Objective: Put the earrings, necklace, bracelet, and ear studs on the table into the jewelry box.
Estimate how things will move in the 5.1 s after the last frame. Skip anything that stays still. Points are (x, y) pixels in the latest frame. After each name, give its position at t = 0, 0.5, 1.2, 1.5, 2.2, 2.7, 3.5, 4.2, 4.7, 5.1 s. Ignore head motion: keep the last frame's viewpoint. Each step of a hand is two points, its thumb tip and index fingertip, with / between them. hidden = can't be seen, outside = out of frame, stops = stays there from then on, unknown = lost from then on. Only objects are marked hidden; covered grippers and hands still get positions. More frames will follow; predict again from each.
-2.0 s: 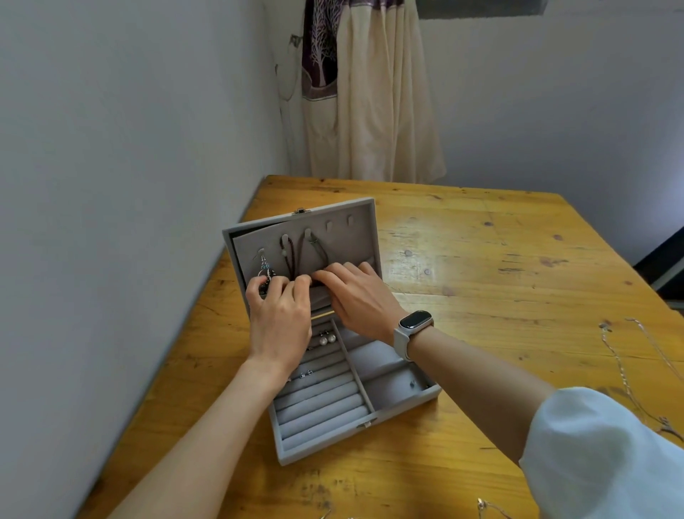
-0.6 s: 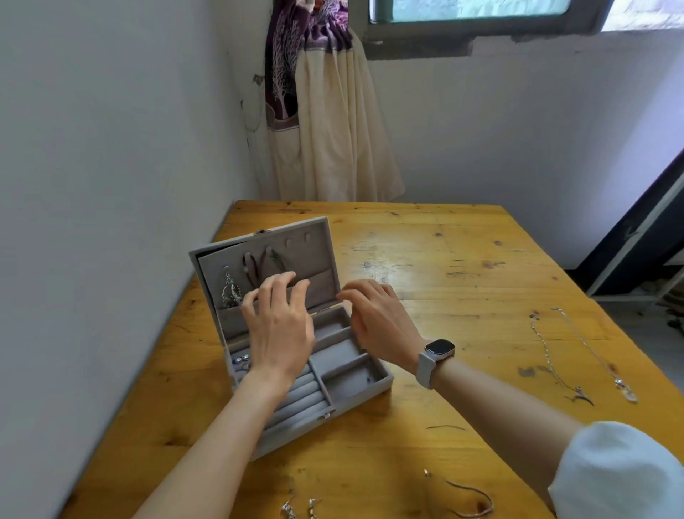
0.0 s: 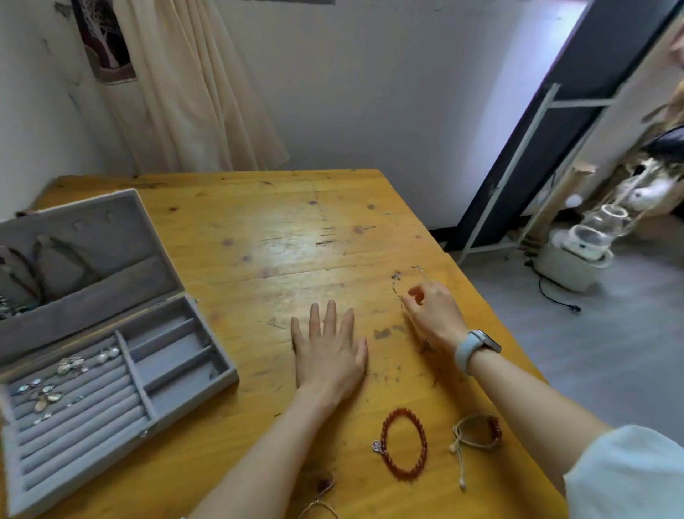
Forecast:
silver necklace with fishtail pendant: (404, 302) (395, 304) (184, 382) (65, 419) (41, 435) (73, 384) (107, 390) (50, 240) (75, 258) (88, 250)
left hand: (364, 332)/(349, 300) (361, 334)/(348, 303) (195, 360)/(208, 356) (75, 374)/(93, 382) (58, 415)/(66, 384) (68, 378)/(75, 364) (77, 342)/(76, 350) outside (25, 231)/(24, 242) (36, 223)/(28, 236)
right hand: (404, 295)/(410, 297) (389, 273)/(386, 283) (181, 308)/(177, 334) (100, 335)/(72, 361) (94, 321)/(39, 310) (74, 338)/(20, 336) (96, 335)/(88, 331) (104, 208)/(88, 211) (102, 222)/(101, 228) (102, 205)/(113, 216)

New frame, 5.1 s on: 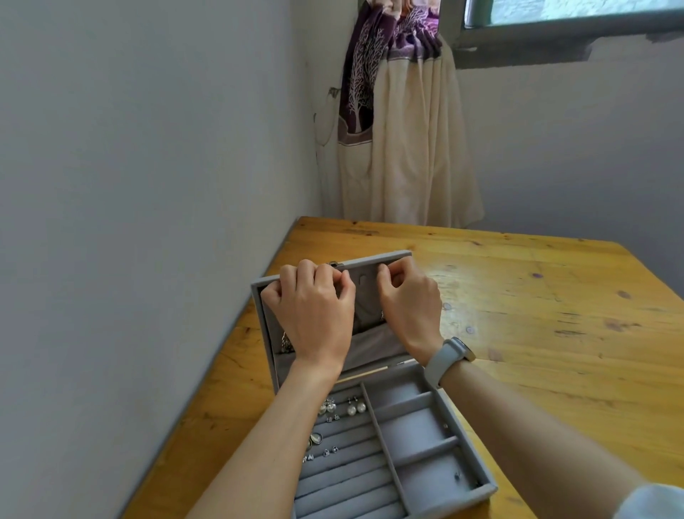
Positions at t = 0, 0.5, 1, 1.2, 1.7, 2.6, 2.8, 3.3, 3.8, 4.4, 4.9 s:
silver snake-chain bracelet: outside outside outside outside outside outside outside outside outside (445, 483) (442, 482)
left hand: (338, 274)/(331, 283) (334, 273)/(326, 281) (355, 341)/(349, 338) (367, 395)/(363, 358) outside outside outside outside outside (412, 475)/(419, 474) (417, 453)/(420, 452)
right hand: (383, 264)/(385, 273) (379, 281)/(386, 291) (392, 329)/(385, 313) (426, 370)/(413, 346) outside outside outside outside outside (498, 473)/(479, 470) (466, 451)/(453, 448)

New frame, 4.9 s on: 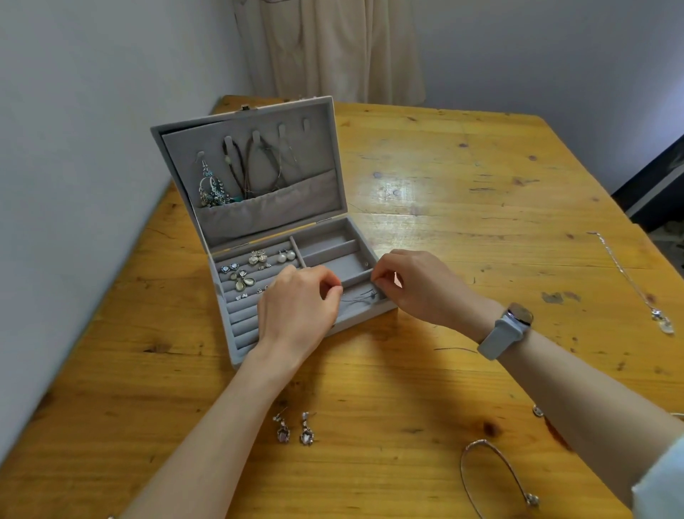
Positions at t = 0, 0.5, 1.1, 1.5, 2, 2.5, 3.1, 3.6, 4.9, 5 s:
red bead bracelet: (555, 430) (555, 430) (579, 424) (542, 385) (354, 225) (321, 238) (327, 237) (327, 243) stops
cream cord bracelet with red beads: outside outside outside outside hidden hidden hidden hidden (517, 335) (464, 306)
left hand: (337, 276)/(340, 278) (364, 296)/(361, 282) (493, 408)/(471, 354) (470, 380)/(470, 347) (307, 260)/(304, 235) (317, 259)/(313, 239) (312, 246)/(313, 247) (317, 251)/(313, 232) (471, 355)/(475, 341) (416, 328)/(421, 315)
right hand: (378, 272)/(370, 274) (410, 272)/(399, 271) (569, 395)/(554, 377) (543, 348)/(535, 342) (371, 214)/(359, 204) (341, 223)/(330, 226) (347, 241)/(342, 244) (361, 243)/(342, 218) (529, 314)/(523, 313) (478, 282)/(473, 284)

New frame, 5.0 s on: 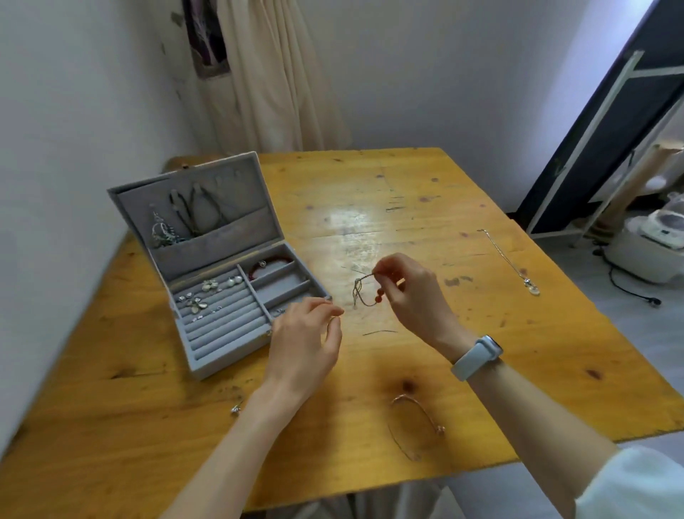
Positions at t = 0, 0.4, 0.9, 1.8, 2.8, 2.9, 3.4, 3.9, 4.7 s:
cream cord bracelet with red beads: (368, 290) (289, 305) (296, 303) stops
silver drop earring: (235, 410) (235, 410) (235, 410) (280, 355) (467, 200) (470, 193) (487, 201) stops
silver drop earring: (260, 414) (260, 414) (260, 414) (352, 326) (506, 211) (486, 207) stops
silver necklace with pale stone pendant: (512, 264) (512, 264) (512, 264) (512, 264) (512, 264) (512, 264) (512, 264) (512, 264) (516, 224)
left hand: (337, 314)/(343, 305) (256, 322)/(248, 299) (214, 369)/(211, 344) (275, 350)/(275, 355) (468, 193)/(471, 195) (470, 187)/(472, 188) (488, 195)/(490, 196) (473, 199)/(477, 191) (466, 224)/(469, 217)
right hand: (379, 273)/(375, 274) (303, 286)/(296, 291) (284, 348)/(271, 344) (355, 314)/(347, 317) (505, 198)/(501, 203) (489, 197)/(486, 200) (491, 204)/(488, 203) (501, 212)/(497, 213) (511, 187)/(508, 190)

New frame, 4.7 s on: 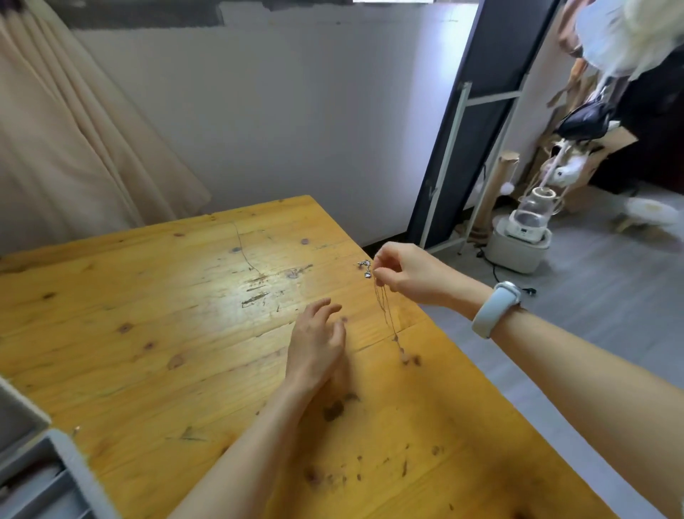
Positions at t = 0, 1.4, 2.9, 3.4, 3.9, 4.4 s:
silver necklace with pale stone pendant: (390, 319) (361, 305) (347, 308) stops
thin silver bangle with charm: hidden hidden outside outside (405, 321) (396, 324)
left hand: (337, 314)/(341, 300) (342, 306)/(343, 302) outside (296, 505)/(299, 462) (363, 354)/(351, 322) (358, 352)/(346, 324)
right hand: (374, 268)/(372, 273) (390, 289)/(380, 289) outside (379, 478)/(375, 482) (409, 298)/(407, 300) (392, 326)/(397, 295)

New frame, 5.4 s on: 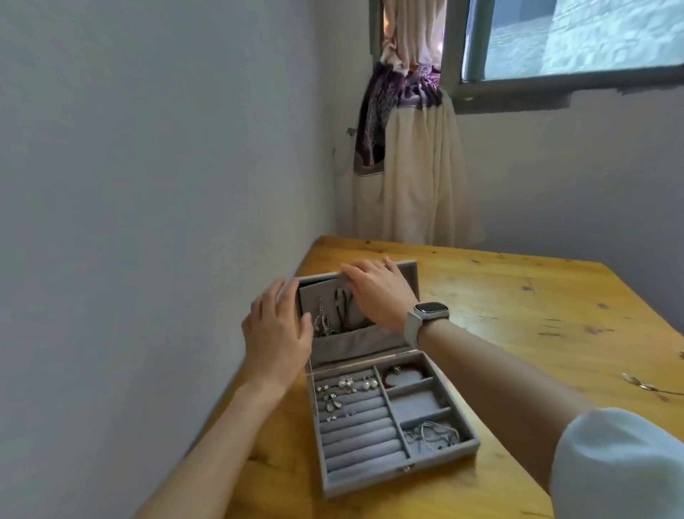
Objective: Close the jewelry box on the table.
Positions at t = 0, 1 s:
grey jewelry box with hinged lid: (366, 353) (389, 404)
left hand: (307, 311)/(294, 278) (352, 491)/(345, 450)
right hand: (349, 278)/(341, 259) (419, 496)/(413, 485)

